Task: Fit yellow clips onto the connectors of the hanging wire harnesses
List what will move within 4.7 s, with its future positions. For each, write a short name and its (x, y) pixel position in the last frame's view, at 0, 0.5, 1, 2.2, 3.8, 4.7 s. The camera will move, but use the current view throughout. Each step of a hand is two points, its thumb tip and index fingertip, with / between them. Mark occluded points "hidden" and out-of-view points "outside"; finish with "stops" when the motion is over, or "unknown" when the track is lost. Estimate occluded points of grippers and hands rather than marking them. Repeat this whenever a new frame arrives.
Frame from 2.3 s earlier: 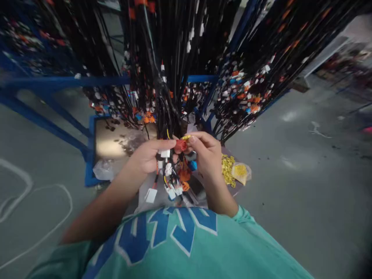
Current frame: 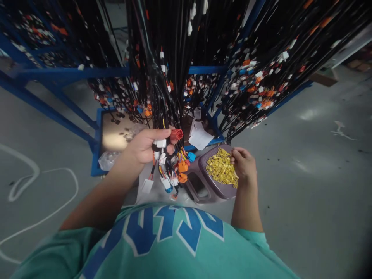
black wire harness with colored connectors: (169, 155) (164, 157) (163, 158) (161, 162) (159, 145) (156, 157)
left hand: (172, 134)/(172, 135) (168, 136)/(170, 140) (167, 136)/(171, 142) (169, 142)/(171, 145) (161, 134)/(168, 129) (154, 145)/(176, 145)
right hand: (231, 150)/(232, 151) (192, 146)/(189, 144) (181, 148)/(183, 144) (172, 145)/(178, 139) unknown

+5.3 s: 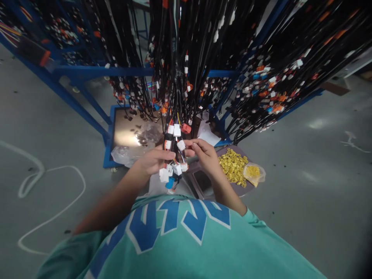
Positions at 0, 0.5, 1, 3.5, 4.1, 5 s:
black wire harness with colored connectors: (175, 147) (173, 146) (174, 147) (188, 133) (187, 138) (183, 139)
left hand: (176, 156)/(191, 144) (174, 151)/(183, 151) unknown
right hand: (191, 143)/(187, 145) (195, 157)/(191, 153) (185, 168)/(186, 162) (247, 170)/(250, 170) (232, 151)/(232, 151) (202, 153)/(202, 152)

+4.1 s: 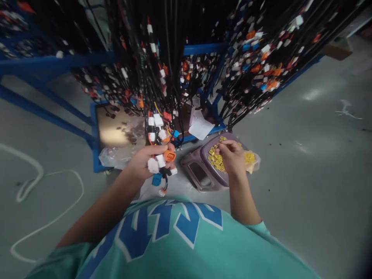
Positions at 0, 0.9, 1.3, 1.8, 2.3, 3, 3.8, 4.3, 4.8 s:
black wire harness with colored connectors: (160, 143) (155, 146) (157, 147) (157, 146) (157, 147) (156, 148) (150, 150) (149, 149) (152, 150)
left hand: (168, 149)/(172, 152) (167, 151)/(168, 153) (168, 150)/(172, 149) (170, 152)/(173, 151) (170, 155)/(171, 151) (171, 159)/(170, 153) unknown
right hand: (221, 145)/(222, 144) (175, 164)/(178, 162) (178, 160)/(175, 162) (176, 160)/(174, 162) (176, 161)/(174, 163) (171, 166)/(177, 160) (160, 175)/(158, 160) (182, 156)/(176, 159) (163, 164)/(160, 159)

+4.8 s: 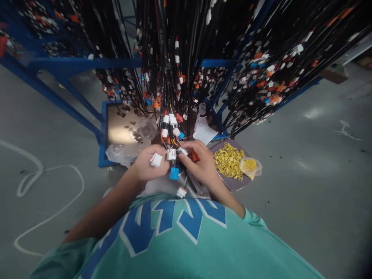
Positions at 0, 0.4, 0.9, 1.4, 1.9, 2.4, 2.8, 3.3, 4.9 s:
black wire harness with colored connectors: (172, 141) (172, 142) (172, 142) (174, 141) (171, 140) (170, 139) (172, 139) (174, 139) (176, 135)
left hand: (169, 151)/(180, 143) (174, 155)/(183, 147) (173, 158)/(182, 147) unknown
right hand: (180, 154)/(179, 150) (179, 157)/(178, 149) (181, 154)/(177, 148) (188, 141)/(183, 140) (179, 147)/(174, 139) (183, 145)/(178, 135) (182, 150)/(178, 138) (187, 150)/(186, 140) (249, 157)/(246, 159)

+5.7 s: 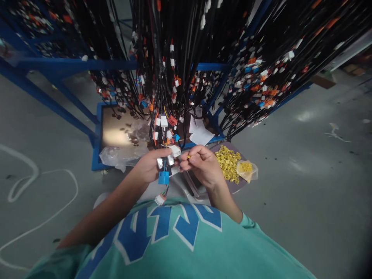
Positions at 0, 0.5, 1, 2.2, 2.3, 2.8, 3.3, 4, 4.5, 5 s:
black wire harness with colored connectors: (166, 144) (166, 145) (167, 144) (168, 145) (170, 144) (168, 144) (166, 144) (165, 144) (164, 136) (168, 134)
small yellow clip: (189, 157) (179, 156) hidden hidden hidden hidden hidden hidden hidden hidden
left hand: (173, 152)/(176, 153) (174, 152)/(176, 154) (176, 152)/(177, 154) (178, 154)/(180, 154) (175, 149)/(181, 151) (166, 148)/(184, 142) (168, 148)/(177, 143) (174, 154)/(177, 147) (167, 149)/(174, 142) (171, 148)/(176, 145)
right hand: (190, 158)/(190, 156) (180, 156)/(179, 157) (180, 156)/(178, 157) (179, 154)/(179, 154) (183, 151)/(184, 151) (189, 151)/(185, 151) (174, 163)/(171, 155) (178, 157)/(171, 150) (247, 162)/(247, 162) (237, 164)/(240, 164)

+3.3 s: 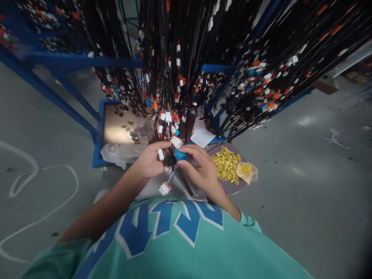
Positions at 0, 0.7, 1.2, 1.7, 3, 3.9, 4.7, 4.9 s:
black wire harness with colored connectors: (170, 141) (169, 141) (167, 134) (172, 132) (168, 138) (168, 139) stops
left hand: (171, 146)/(181, 141) (177, 151)/(181, 145) (170, 147)/(177, 140) (174, 146)/(179, 143) (175, 147)/(174, 148) (175, 148)/(180, 147) (178, 149)/(179, 148) (179, 149)/(179, 148)
right hand: (178, 160)/(175, 153) (182, 155)/(175, 147) (247, 163)/(247, 163) (237, 165)/(240, 165) (206, 152)/(205, 150) (194, 149)/(190, 150) (190, 152)/(190, 151) (188, 153)/(188, 152)

